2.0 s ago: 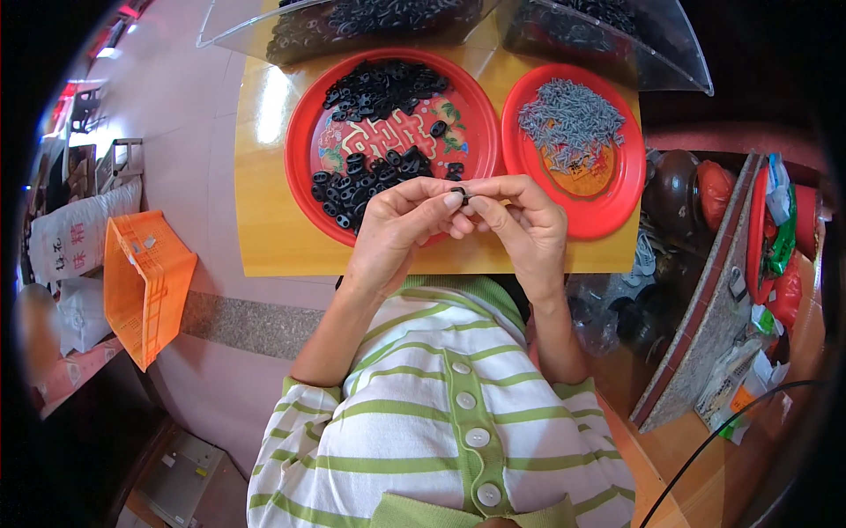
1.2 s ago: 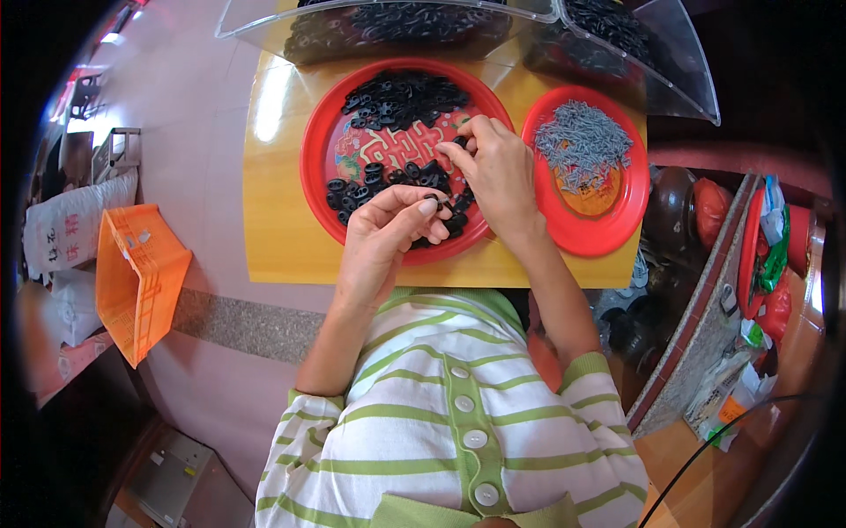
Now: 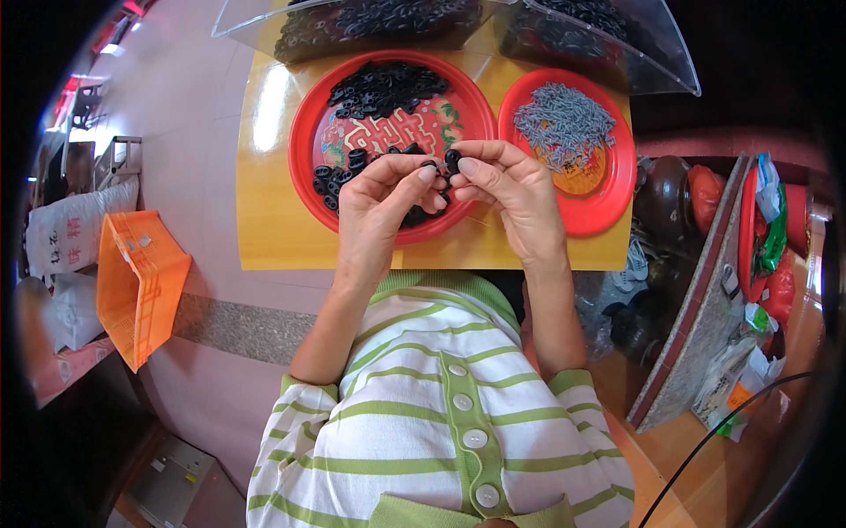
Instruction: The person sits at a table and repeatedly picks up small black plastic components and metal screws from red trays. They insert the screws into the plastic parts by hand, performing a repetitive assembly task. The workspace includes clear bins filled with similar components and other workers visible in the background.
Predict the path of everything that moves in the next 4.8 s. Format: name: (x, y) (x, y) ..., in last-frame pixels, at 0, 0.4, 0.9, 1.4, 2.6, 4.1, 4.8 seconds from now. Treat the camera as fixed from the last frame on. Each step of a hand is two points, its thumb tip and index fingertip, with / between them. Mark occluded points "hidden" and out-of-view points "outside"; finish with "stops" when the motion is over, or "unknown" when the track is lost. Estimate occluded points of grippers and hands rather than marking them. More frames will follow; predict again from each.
small black plastic insert: (431, 166) (432, 169) (430, 166) (435, 168) (462, 153) (463, 163) (471, 170)
black plastic oval housing: (452, 161) (450, 166) (444, 162) (441, 163) (469, 149) (473, 164) (479, 168)
left hand: (426, 171)/(432, 164) (428, 173)/(432, 165) (426, 173)/(434, 162) (425, 172)/(437, 164) (453, 163)/(461, 163) (444, 160)/(456, 160) (457, 187)/(457, 149)
right hand: (472, 161)/(459, 148) (467, 169)/(457, 153) (461, 168)/(452, 152) (459, 169)/(448, 156) (480, 159)/(475, 145) (465, 190)/(478, 146) (476, 196)/(481, 155)

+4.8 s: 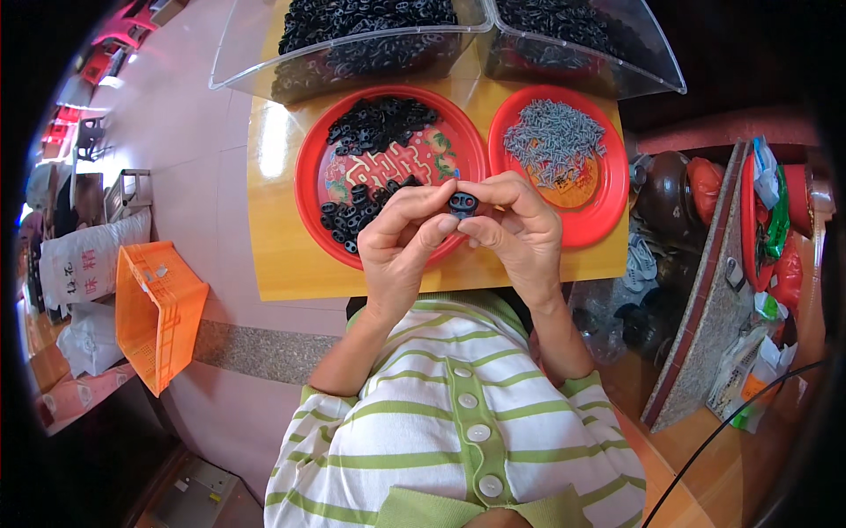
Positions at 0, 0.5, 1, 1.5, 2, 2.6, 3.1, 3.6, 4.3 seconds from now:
small gray metal screw: hidden hidden hidden hidden hidden (537, 184) (541, 182) (482, 207) (470, 206)
left hand: (448, 220)/(445, 185) (456, 226)/(451, 196) (442, 210)/(439, 183) (398, 176)/(397, 162) (425, 194)/(427, 184) (443, 199)/(447, 187) (452, 206)/(453, 193) (454, 209)/(466, 201) (456, 210)/(462, 203)
right hand: (465, 227)/(466, 189) (469, 225)/(467, 196) (463, 203)/(461, 180) (607, 44)/(615, 29) (548, 192)/(548, 182) (544, 190)/(550, 187) (548, 188)/(546, 181) (493, 210)/(492, 205) (484, 213)/(490, 206)

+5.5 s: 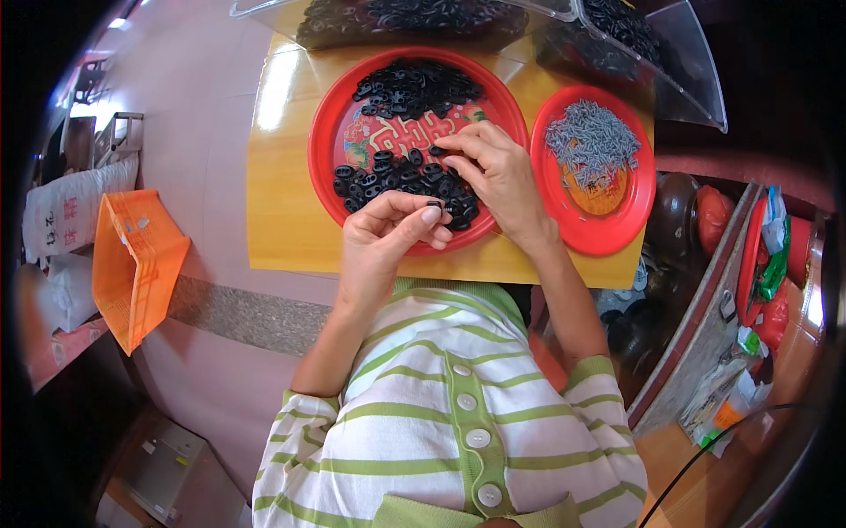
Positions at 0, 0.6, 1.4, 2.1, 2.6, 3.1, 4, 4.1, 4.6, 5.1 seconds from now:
small black plastic insert: (435, 205) (432, 173) (456, 180) (459, 179) (466, 182) (470, 165) (484, 193) (483, 193) (487, 202) (488, 206)
black plastic oval housing: (438, 150) (457, 162) (480, 179) (477, 178) (482, 182) (477, 170) (493, 198) (492, 198) (495, 205) (496, 210)
left hand: (427, 211)/(433, 206) (426, 182)/(430, 177) (452, 187)/(453, 180) (457, 188)/(456, 179) (463, 187)/(467, 183) (448, 170)/(451, 174) (473, 205)/(466, 172) (473, 207)/(466, 170) (476, 211)/(477, 188) (475, 216)/(477, 194)
right hand: (453, 161)/(448, 146) (468, 168)/(465, 165) (495, 188)/(483, 185) (488, 188)/(479, 184) (494, 191)/(485, 191) (471, 200)/(493, 161) (502, 214)/(502, 185) (504, 213)/(500, 188) (489, 227)/(500, 194) (493, 229)/(501, 200)

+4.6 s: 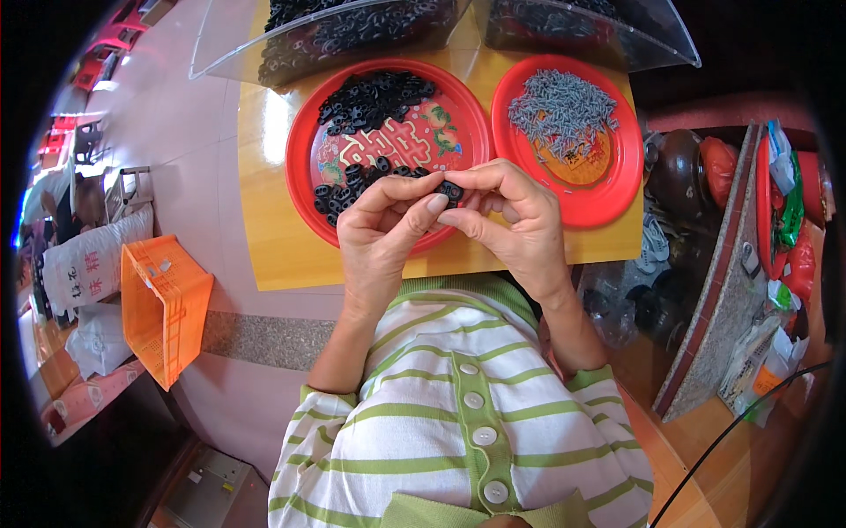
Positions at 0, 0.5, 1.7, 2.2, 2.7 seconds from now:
small black plastic insert: (444, 191) (446, 196) (463, 201) hidden hidden
black plastic oval housing: (451, 193) (453, 197) (469, 202) hidden hidden
left hand: (434, 202)/(433, 180) (437, 207)/(435, 186) (449, 217)/(450, 194) (384, 169)/(391, 150) (363, 156)/(364, 144)
right hand: (452, 215)/(455, 181) (456, 216)/(457, 186) (468, 216)/(472, 199) (636, 7)/outside (585, 173)/(584, 163)

